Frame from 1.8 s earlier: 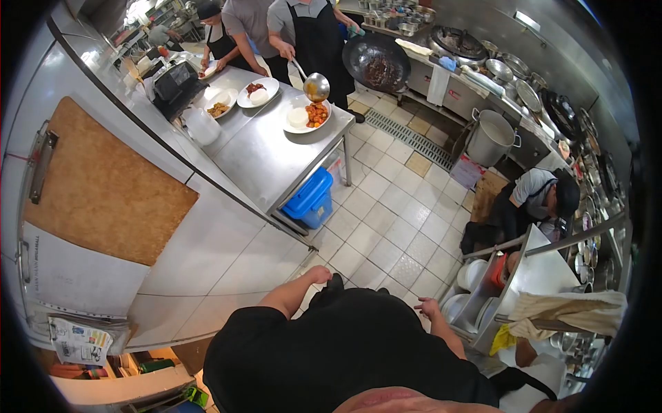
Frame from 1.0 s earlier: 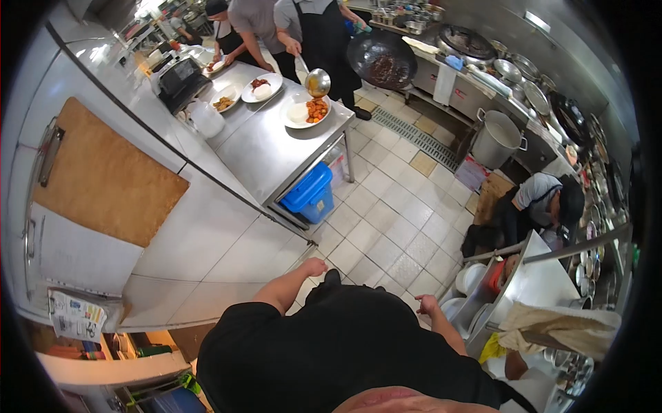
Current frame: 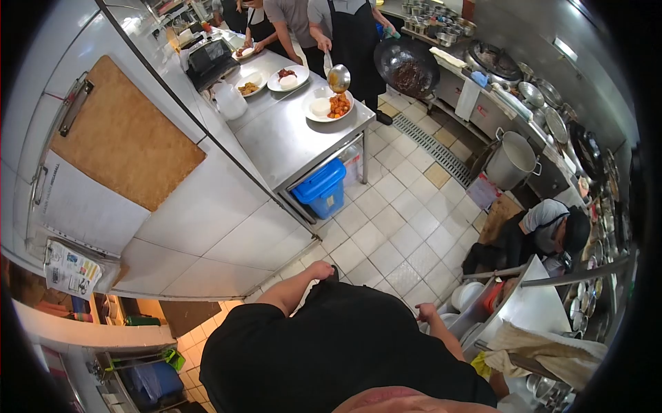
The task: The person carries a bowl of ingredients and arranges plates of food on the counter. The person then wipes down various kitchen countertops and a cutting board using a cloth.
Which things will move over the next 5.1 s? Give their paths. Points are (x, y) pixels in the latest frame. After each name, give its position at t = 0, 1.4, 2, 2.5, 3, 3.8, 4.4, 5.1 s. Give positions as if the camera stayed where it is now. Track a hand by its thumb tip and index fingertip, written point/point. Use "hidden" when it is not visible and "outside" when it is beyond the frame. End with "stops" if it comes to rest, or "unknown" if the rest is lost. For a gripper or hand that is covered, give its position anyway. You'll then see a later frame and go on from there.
white plate of rice and orange stir-fry: (329, 105) (329, 105) (329, 105) (329, 105) (327, 106) (293, 119) (287, 113) (288, 115)
white plate of rice and dark red meat: (288, 78) (288, 78) (288, 78) (288, 78) (288, 78) (289, 75) (292, 66) (271, 60)
left hand: (333, 273)/(330, 274) (332, 250)/(330, 251) (306, 157)/(309, 159) (298, 141)/(303, 142) (293, 133)/(298, 134) (292, 127)/(295, 130) (286, 121)/(289, 123) (288, 122)/(291, 124)
right hand: (421, 310)/(414, 307) (417, 300)/(412, 306) (410, 223)/(406, 228) (369, 126)/(366, 130) (350, 94)/(346, 98) (303, 76)/(302, 81) (306, 68)/(307, 68) (283, 62)/(283, 64)

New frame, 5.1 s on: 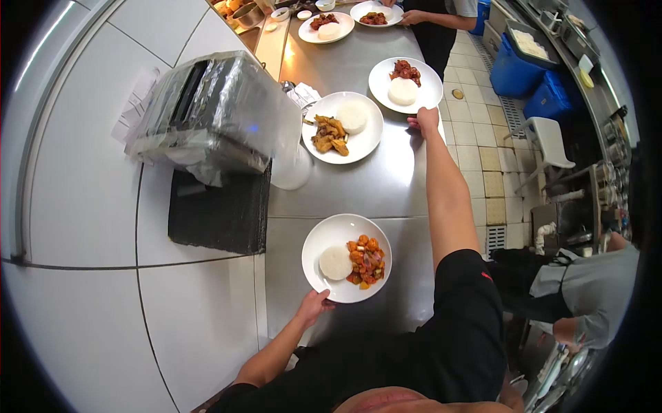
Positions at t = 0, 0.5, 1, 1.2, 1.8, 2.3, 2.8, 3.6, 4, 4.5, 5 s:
white plate of rice and orange stir-fry: (346, 258) (349, 256) (374, 224) (390, 207) (396, 190) stops
white plate of rice and dark red meat: (405, 85) (387, 73) stops
left hand: (328, 292)/(333, 292) (331, 288)/(335, 287) (354, 256)/(359, 256) (366, 255)/(369, 253) (323, 318)/(328, 316) (327, 326)/(326, 317) (324, 317)/(321, 307) (367, 381)/(378, 377) (337, 385)/(347, 382) (310, 358)/(313, 353) (322, 377)/(326, 371)
right hand: (422, 111)/(420, 109) (416, 106)/(412, 109) (423, 248)/(424, 237) (415, 241)/(423, 229) (415, 223)/(424, 214) (392, 296)/(394, 284) (382, 322)/(381, 311) (375, 396)/(376, 392) outside outside outside

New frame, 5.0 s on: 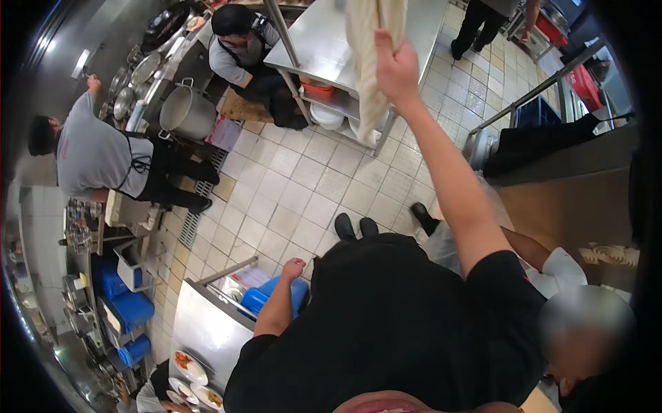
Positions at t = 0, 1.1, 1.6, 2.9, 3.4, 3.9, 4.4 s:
yellow cloth: hidden (382, 53) (325, 27) (417, 31) (436, 3) stops
left hand: (304, 261)/(302, 261) (387, 53)/(378, 46) (331, 23)/(322, 23) (426, 32)/(417, 25) (441, 4)/outside outside (539, 38)/(539, 40)
right hand: (379, 30)/(380, 31) (503, 99)/(501, 97) (493, 75)/(492, 77) (503, 74)/(503, 78) (512, 59)/(512, 62) (528, 71)/(528, 73) (535, 83)/(534, 85)

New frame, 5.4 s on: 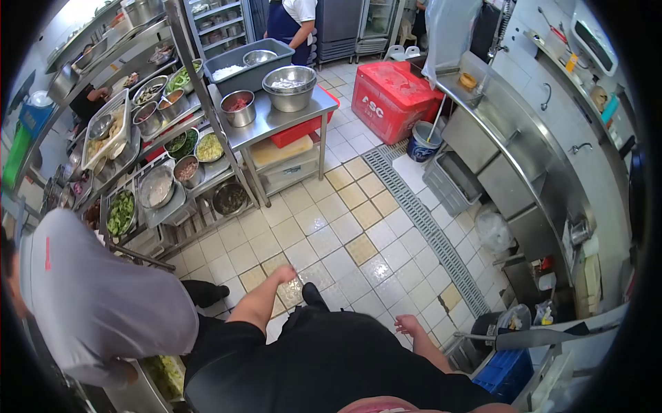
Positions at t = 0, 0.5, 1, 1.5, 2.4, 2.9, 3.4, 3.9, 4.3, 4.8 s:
left hand: (297, 274)/(294, 274) (271, 239)/(267, 244) (250, 220)/(252, 222) (290, 249)/(290, 247) (295, 269)/(295, 265) (279, 268)/(278, 265) (265, 233)/(266, 232) (302, 251)/(299, 251) (267, 230)/(270, 231) (290, 244)/(294, 243)
right hand: (399, 317)/(397, 318) (387, 271)/(386, 272) (352, 110)/(354, 112) (299, 52)/(298, 51) (256, 106)/(258, 107) (230, 83)/(229, 83) (190, 67)/(188, 68) (181, 76)/(180, 74) (178, 72)/(179, 71) (180, 69)/(179, 67)

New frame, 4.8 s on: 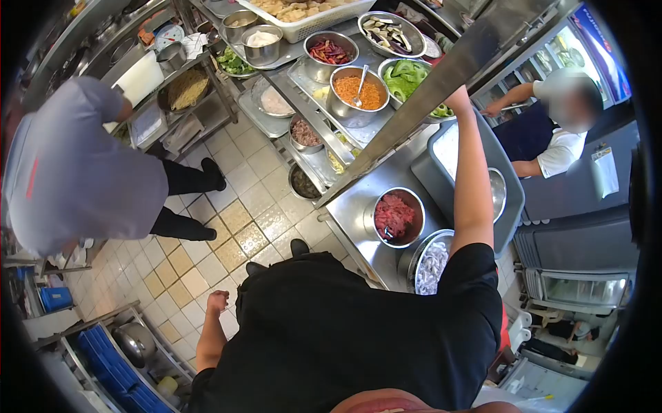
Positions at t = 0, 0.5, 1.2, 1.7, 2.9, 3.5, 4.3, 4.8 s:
green pepper slice: hidden hidden hidden (387, 195) (210, 368) hidden hidden hidden
left hand: (226, 294)/(229, 296) (233, 269)/(235, 270) (236, 301)/(239, 300) (245, 280)/(248, 276) (217, 370)/(216, 368) unknown
right hand: (436, 78)/(441, 74) (438, 102)/(435, 89) (476, 82)/(479, 73) (403, 209)/(400, 176) (230, 352)/(223, 343) (227, 399)/(220, 392) (247, 317)/(252, 311) (264, 297)/(272, 295)

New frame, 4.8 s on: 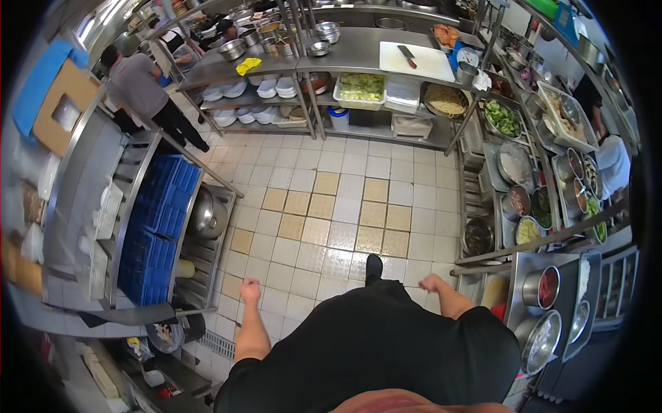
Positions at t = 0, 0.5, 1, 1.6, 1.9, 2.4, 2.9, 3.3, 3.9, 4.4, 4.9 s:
yellow cloth: (248, 66) (248, 66) (248, 66) (248, 66) (248, 66) (247, 65) (270, 92) (366, 92) (353, 59) (351, 46) (344, 58)
left hand: (256, 282)/(255, 281) (289, 244)/(289, 244) (283, 199)/(283, 202) (261, 152)/(262, 156) (244, 160)/(245, 164) (241, 143)/(245, 146) (249, 161)/(252, 164) (249, 133)/(249, 136) (282, 102)/(282, 106) (285, 140)/(285, 146) (281, 123)/(281, 126)
right hand: (418, 285)/(422, 289) (448, 224)/(449, 228) (400, 173)/(401, 178) (354, 133)/(359, 138) (292, 80)/(292, 79) (241, 66)/(243, 61) (269, 82)/(269, 82) (355, 86)/(359, 83) (341, 52)/(352, 48) (340, 43)/(343, 35) (344, 57)/(337, 53)

